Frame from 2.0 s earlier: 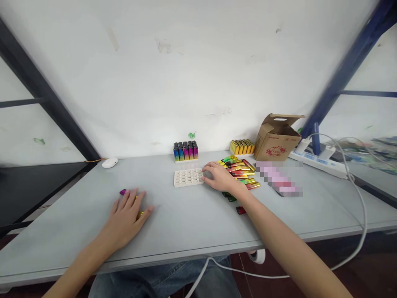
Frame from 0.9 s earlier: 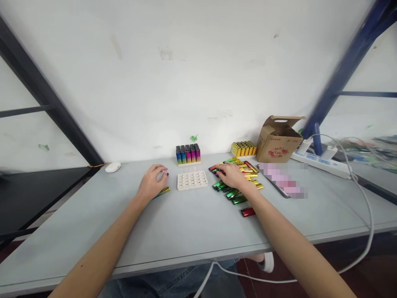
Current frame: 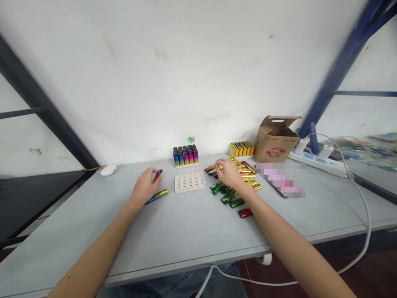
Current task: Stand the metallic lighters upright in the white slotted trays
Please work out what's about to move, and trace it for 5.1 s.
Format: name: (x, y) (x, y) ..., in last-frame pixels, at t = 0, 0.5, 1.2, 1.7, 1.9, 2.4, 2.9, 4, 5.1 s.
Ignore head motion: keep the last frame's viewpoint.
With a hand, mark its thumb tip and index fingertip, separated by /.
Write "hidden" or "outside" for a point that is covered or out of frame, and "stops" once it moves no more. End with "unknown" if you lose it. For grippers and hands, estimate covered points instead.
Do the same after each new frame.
purple and gold metallic lighter: (158, 175) (170, 165) (181, 173) (195, 181) (197, 178) (220, 163) (223, 163) (218, 166) (185, 171)
left hand: (161, 175)/(159, 173) (175, 166)/(174, 165) (181, 171)/(180, 181) (197, 175)/(199, 186) (197, 173)/(203, 189) (185, 173)/(185, 167) (187, 179)/(186, 174) (190, 181)/(188, 175) (188, 194)/(183, 177)
right hand: (217, 166)/(214, 168) (217, 165)/(216, 168) (216, 168)/(214, 170) (198, 176)/(194, 181) (199, 171)/(194, 177) (222, 151)/(220, 158) (222, 156)/(224, 165) (216, 162)/(217, 168) (185, 172)/(182, 169)

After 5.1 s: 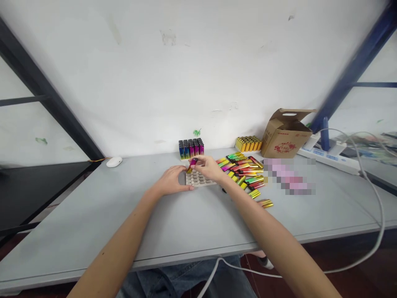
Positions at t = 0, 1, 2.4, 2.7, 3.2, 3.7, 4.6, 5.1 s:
purple and gold metallic lighter: hidden (226, 168) (226, 154) (224, 155) (221, 157) (220, 157) (216, 163) (211, 166)
right hand: (191, 166)/(188, 163) (229, 163)/(223, 162) (223, 145)/(222, 152) (225, 142)/(220, 151) (222, 145)/(220, 158) (222, 148)/(219, 155) (216, 156)/(215, 160) (211, 160)/(211, 162)

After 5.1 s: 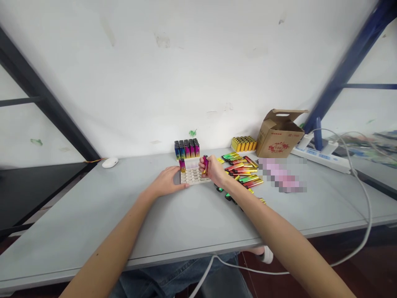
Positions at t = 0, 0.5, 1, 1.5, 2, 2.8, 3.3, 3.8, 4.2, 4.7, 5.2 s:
blue and gold metallic lighter: hidden hidden hidden hidden hidden hidden (161, 188) (161, 188) (171, 189) (172, 194) (207, 156)
purple and gold metallic lighter: (205, 166) (203, 167) (204, 163) (194, 165) (193, 167) (189, 165) stops
left hand: (189, 185)/(186, 169) (189, 184)/(186, 168) (190, 185)/(187, 170) (192, 189)/(191, 169) (192, 191)/(191, 172) (191, 190)/(190, 170) (163, 153)/(168, 160) (147, 157)/(165, 160) (141, 154)/(161, 154) (138, 153)/(157, 152) (181, 166)/(177, 157)
right hand: (205, 160)/(205, 162) (203, 159)/(202, 164) (202, 154)/(199, 160) (196, 164)/(191, 165) (195, 167)/(190, 165) (200, 167)/(198, 160) (206, 168)/(205, 165) (178, 195)/(171, 187) (176, 195)/(172, 188) (180, 192)/(171, 190) (200, 159)/(201, 157)

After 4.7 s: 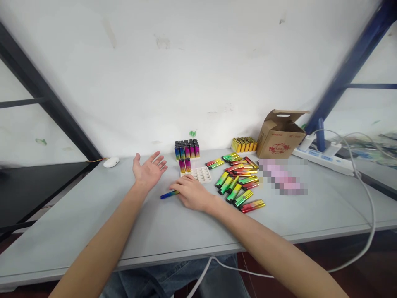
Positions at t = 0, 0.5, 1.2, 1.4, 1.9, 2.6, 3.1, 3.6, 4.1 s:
blue and gold metallic lighter: (170, 195) (205, 157) (204, 165) (202, 165) (210, 164) (208, 163) (207, 162) (209, 163) (200, 161)
left hand: (138, 154)/(157, 153) (180, 167)/(176, 157) (191, 181)/(177, 153) (191, 181)/(178, 154) (190, 181)/(183, 157) (190, 181)/(186, 169) stops
right hand: (178, 193)/(169, 191) (199, 160)/(200, 158) (202, 161)/(197, 159) (199, 160)/(196, 164) (210, 154)/(209, 163) (207, 158)/(207, 165) (206, 159)/(206, 164) (207, 156)/(204, 159) (196, 163)/(194, 158)

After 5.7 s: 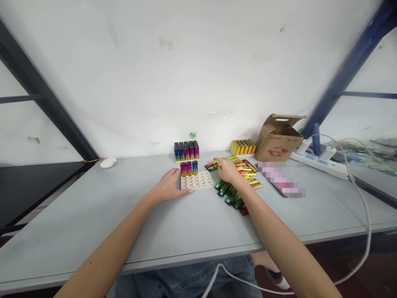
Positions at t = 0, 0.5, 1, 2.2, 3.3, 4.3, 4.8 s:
green and gold metallic lighter: (212, 164) (211, 165) (213, 165) (218, 158) (211, 162) (204, 165) (201, 167)
right hand: (220, 165)/(214, 160) (211, 170)/(213, 165) (213, 167)/(212, 167) (215, 152)/(216, 161) (206, 156)/(204, 156) (204, 165)/(201, 162) (202, 169)/(199, 168)

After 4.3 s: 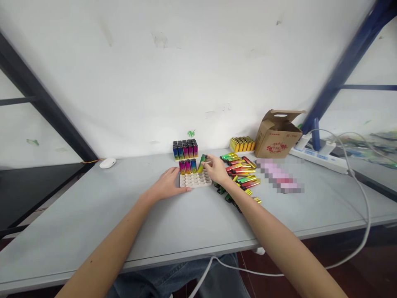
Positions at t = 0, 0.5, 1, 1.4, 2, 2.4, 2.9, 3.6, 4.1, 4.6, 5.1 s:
red and gold metallic lighter: (208, 166) (208, 166) (208, 166) (211, 168) (213, 154) (211, 161) (205, 166) (213, 161) (208, 167) (212, 159) (207, 162)
right hand: (203, 163)/(200, 160) (200, 167)/(198, 166) (223, 162)/(217, 159) (213, 171)/(212, 169) (209, 157)/(210, 155) (205, 158)/(205, 157) (206, 153)/(202, 164) (211, 157)/(212, 161) (206, 160)/(206, 164) (208, 155)/(209, 153) (204, 159)/(201, 155)

